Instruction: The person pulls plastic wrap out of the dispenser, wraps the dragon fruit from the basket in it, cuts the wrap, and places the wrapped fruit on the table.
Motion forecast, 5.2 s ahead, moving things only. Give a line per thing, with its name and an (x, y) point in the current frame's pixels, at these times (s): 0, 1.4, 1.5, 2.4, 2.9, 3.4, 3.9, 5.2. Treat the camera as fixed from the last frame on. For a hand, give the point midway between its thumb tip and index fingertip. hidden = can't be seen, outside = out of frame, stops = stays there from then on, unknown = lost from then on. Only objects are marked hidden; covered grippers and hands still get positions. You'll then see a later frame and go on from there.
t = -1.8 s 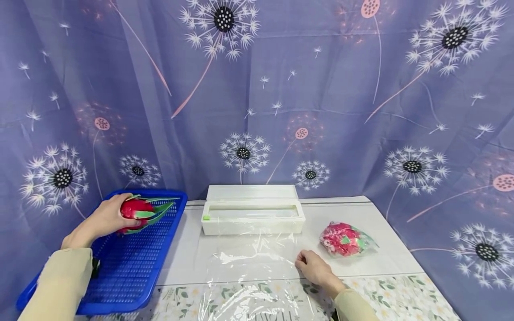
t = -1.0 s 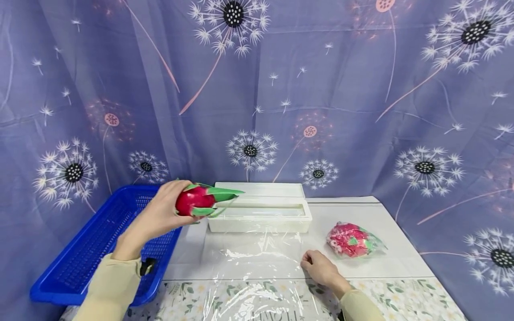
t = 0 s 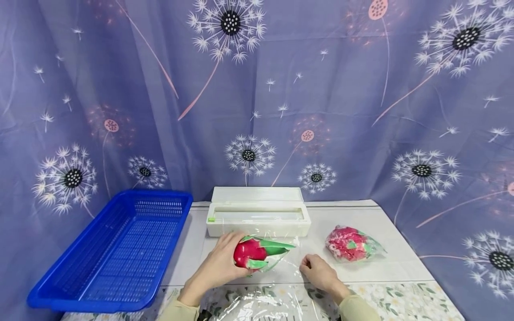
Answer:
left hand: (254, 253) (258, 253) (258, 253) (253, 250) (232, 260) outside outside (204, 310)
right hand: (305, 268) (305, 268) (305, 268) (305, 268) (305, 267) (308, 291) outside (314, 297)

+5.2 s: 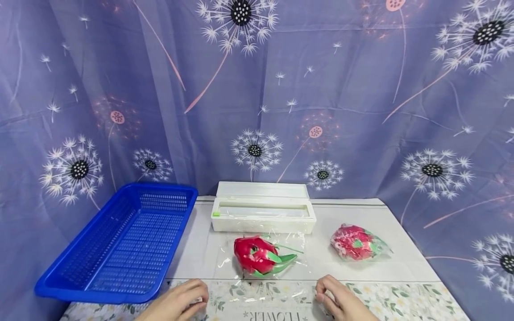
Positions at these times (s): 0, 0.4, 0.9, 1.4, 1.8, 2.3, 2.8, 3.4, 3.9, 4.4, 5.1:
red dragon fruit with green leaves: (259, 256) (259, 256) (259, 256) (260, 252) (260, 263) (259, 267) (258, 265) (258, 263) stops
clear plastic wrap sheet: (261, 272) (262, 262) (261, 259) (263, 264) (263, 272) (263, 276) (262, 267) (263, 259) (265, 253) stops
left hand: (210, 305) (210, 287) (214, 277) (214, 286) (212, 302) (209, 311) (211, 287) (223, 247) (228, 228) (239, 236) (243, 235)
right hand: (319, 296) (322, 265) (308, 268) (315, 290) (320, 300) (325, 303) (320, 283) (314, 264) (311, 264) (310, 257) (305, 243)

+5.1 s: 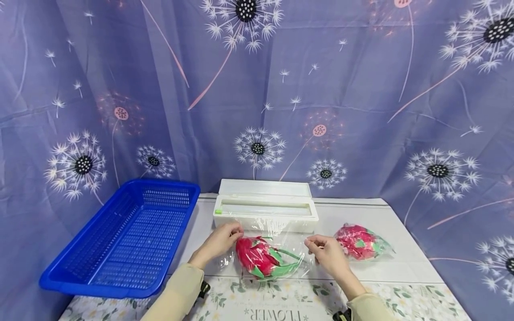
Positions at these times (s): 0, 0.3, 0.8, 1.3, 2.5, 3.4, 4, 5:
left hand: (245, 233) (245, 233) (258, 262) (269, 253) (275, 253) (273, 249) (274, 251) (262, 237)
right hand: (308, 242) (307, 243) (304, 242) (296, 239) (271, 242) (273, 249) (310, 253) (279, 252)

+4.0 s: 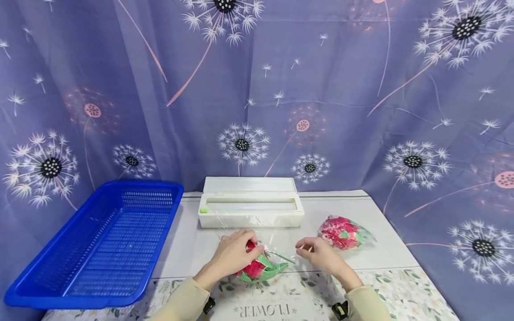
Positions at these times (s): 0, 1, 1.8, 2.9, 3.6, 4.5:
red dragon fruit with green leaves: (254, 262) (250, 265) (247, 263) stops
clear plastic wrap sheet: (260, 255) (252, 257) (249, 257) (247, 256) (247, 256) (248, 252)
left hand: (262, 247) (249, 234) (237, 246) (231, 240) (250, 242) (233, 228)
right hand: (297, 247) (267, 249) (260, 246) stops

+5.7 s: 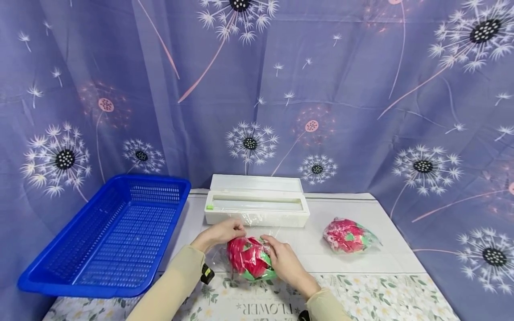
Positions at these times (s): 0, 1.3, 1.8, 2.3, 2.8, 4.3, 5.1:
red dragon fruit with green leaves: (251, 258) (251, 262) (252, 259) (253, 252) (255, 249) (258, 238) (261, 238)
clear plastic wrap sheet: (253, 251) (254, 254) (254, 252) (255, 247) (256, 244) (257, 236) (261, 237)
left hand: (247, 236) (246, 252) (247, 258) (252, 252) (254, 249) (233, 239) (251, 224)
right hand: (266, 243) (272, 251) (262, 266) (262, 254) (262, 252) (271, 237) (272, 237)

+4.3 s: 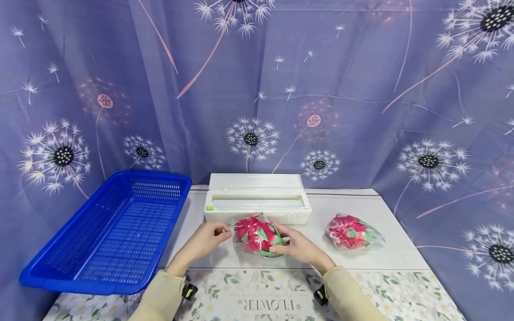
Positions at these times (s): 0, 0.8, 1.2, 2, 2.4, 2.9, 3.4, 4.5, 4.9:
left hand: (234, 236) (251, 221) (262, 225) (259, 222) (251, 222) (228, 210) (214, 206) (219, 205) (221, 206)
right hand: (272, 234) (273, 234) (273, 234) (271, 235) (274, 238) (274, 226) (252, 208) (213, 205) (216, 208)

